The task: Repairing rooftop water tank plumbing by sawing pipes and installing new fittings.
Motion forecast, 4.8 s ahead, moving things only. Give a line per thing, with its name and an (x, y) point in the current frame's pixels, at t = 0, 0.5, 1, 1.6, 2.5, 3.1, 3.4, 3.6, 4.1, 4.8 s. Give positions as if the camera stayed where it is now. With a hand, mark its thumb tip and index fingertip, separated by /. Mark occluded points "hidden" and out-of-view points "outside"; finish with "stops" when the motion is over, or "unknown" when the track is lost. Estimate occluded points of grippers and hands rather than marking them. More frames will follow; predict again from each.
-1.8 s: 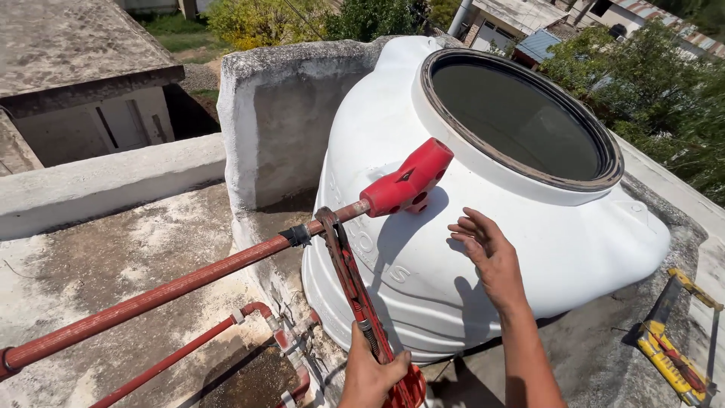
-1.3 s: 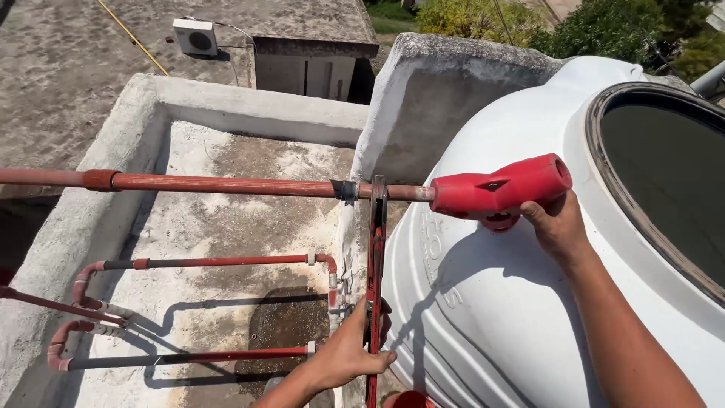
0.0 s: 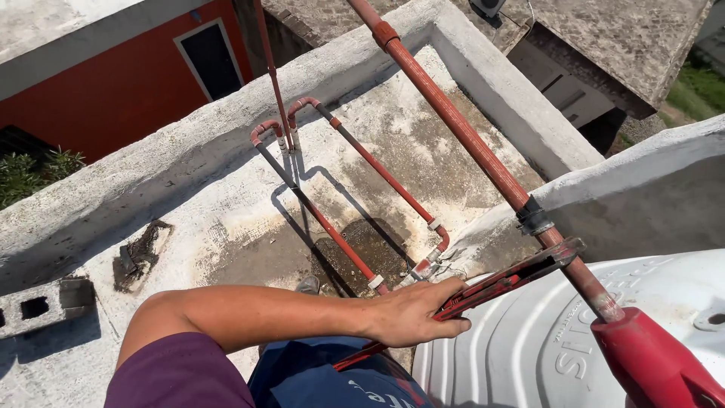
red pipe wrench: (478, 295) (480, 307) (476, 314) (492, 314) (471, 275) (484, 294) (480, 295) (485, 292) (496, 298) (471, 285)
left hand: (466, 324)/(453, 307) (483, 341)/(462, 317) (463, 345)/(451, 332) (470, 345)/(455, 328) (467, 317)/(481, 298) (472, 333)/(477, 317) (463, 331)/(467, 305) (466, 325)/(459, 306) (472, 331)/(450, 319) (467, 323)/(463, 321)

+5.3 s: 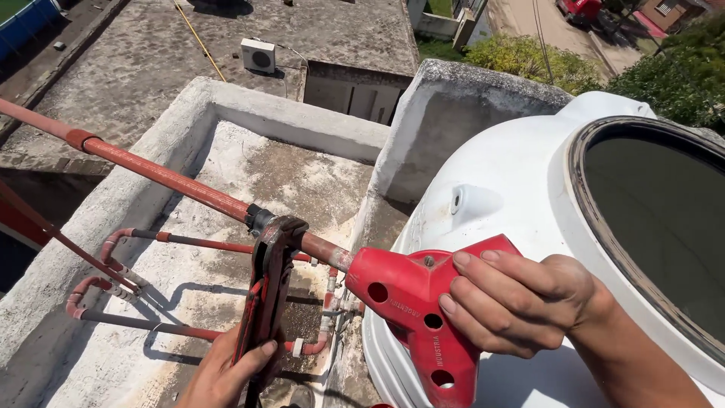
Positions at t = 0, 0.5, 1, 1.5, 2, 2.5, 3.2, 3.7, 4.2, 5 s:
red three-way pipe threader: (433, 312) (430, 316) (432, 300) (427, 277) (431, 291) (413, 306) (435, 271) (424, 279) (419, 289) (400, 302)
red pipe wrench: (265, 300) (287, 292) (319, 293) (266, 290) (247, 300) (265, 287) (303, 276) (293, 281) (243, 293) (270, 272)
left hand: (271, 344)/(276, 317) (291, 333)/(304, 310) (312, 333)/(296, 337) (271, 328)/(289, 304) (254, 347)/(263, 340) (267, 334)/(291, 309) (301, 314)/(287, 322) (290, 321)/(289, 320) (244, 344)/(252, 343) (266, 324)/(281, 311)
right hand: (478, 326)/(447, 294) (460, 277)/(459, 266) (486, 289)/(443, 269) (460, 314)/(448, 321) (460, 295)/(434, 313) (460, 285)/(446, 276) (476, 287)/(477, 258) (501, 299)/(526, 256) (447, 323)/(406, 326) (379, 399)/(426, 262)

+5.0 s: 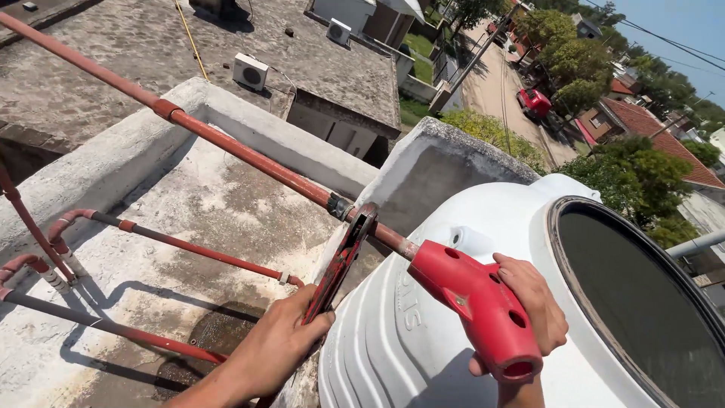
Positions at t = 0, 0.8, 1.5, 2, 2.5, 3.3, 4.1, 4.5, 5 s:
red three-way pipe threader: (478, 304) (445, 300) (465, 282) (531, 289) (496, 294) (420, 291) (443, 286) (473, 276) (465, 278)
red pipe wrench: (334, 272) (350, 293) (294, 273) (296, 275) (338, 273) (340, 289) (319, 278) (323, 277) (339, 270)
left hand: (329, 317)/(335, 309) (343, 324)/(328, 318) (301, 313)/(297, 319) (302, 327)/(304, 333) (336, 308)/(343, 310) (332, 316)/(327, 308) (318, 307)/(324, 299) (325, 308)/(322, 307) (339, 305)/(330, 312)
right hand: (471, 374)/(502, 275) (483, 277)/(442, 284) (493, 305)/(481, 305) (541, 310)/(520, 290) (494, 328)/(513, 262) (462, 259)/(436, 272) (464, 301)/(446, 295) (483, 283)/(472, 272) (470, 325)/(487, 269)

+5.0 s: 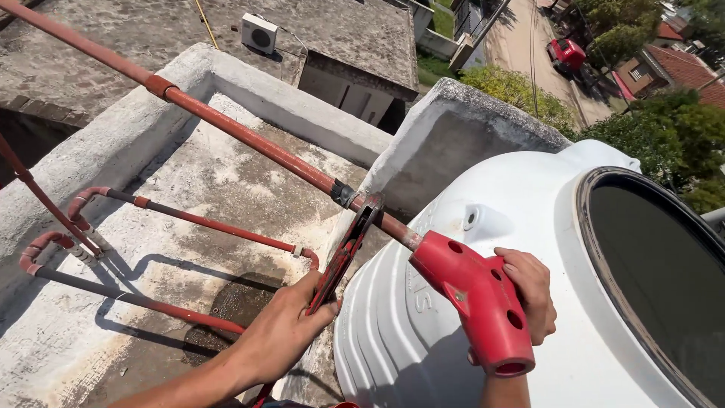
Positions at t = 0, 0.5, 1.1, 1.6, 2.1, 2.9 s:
red three-way pipe threader: (478, 295) (464, 273) (457, 268) (470, 285) (504, 296) (470, 280)
red pipe wrench: (336, 269) (345, 273) (316, 274) (283, 268) (308, 267) (328, 283)
left hand: (335, 310)/(327, 314) (346, 300)/(337, 287) (324, 298)/(325, 274) (287, 318)/(291, 317) (308, 311)/(312, 304) (328, 299)/(320, 297)
right hand: (484, 343)/(508, 274) (508, 292)/(484, 269) (527, 303)/(558, 272) (515, 326)/(481, 325) (556, 311)/(533, 283) (488, 320)/(499, 265)

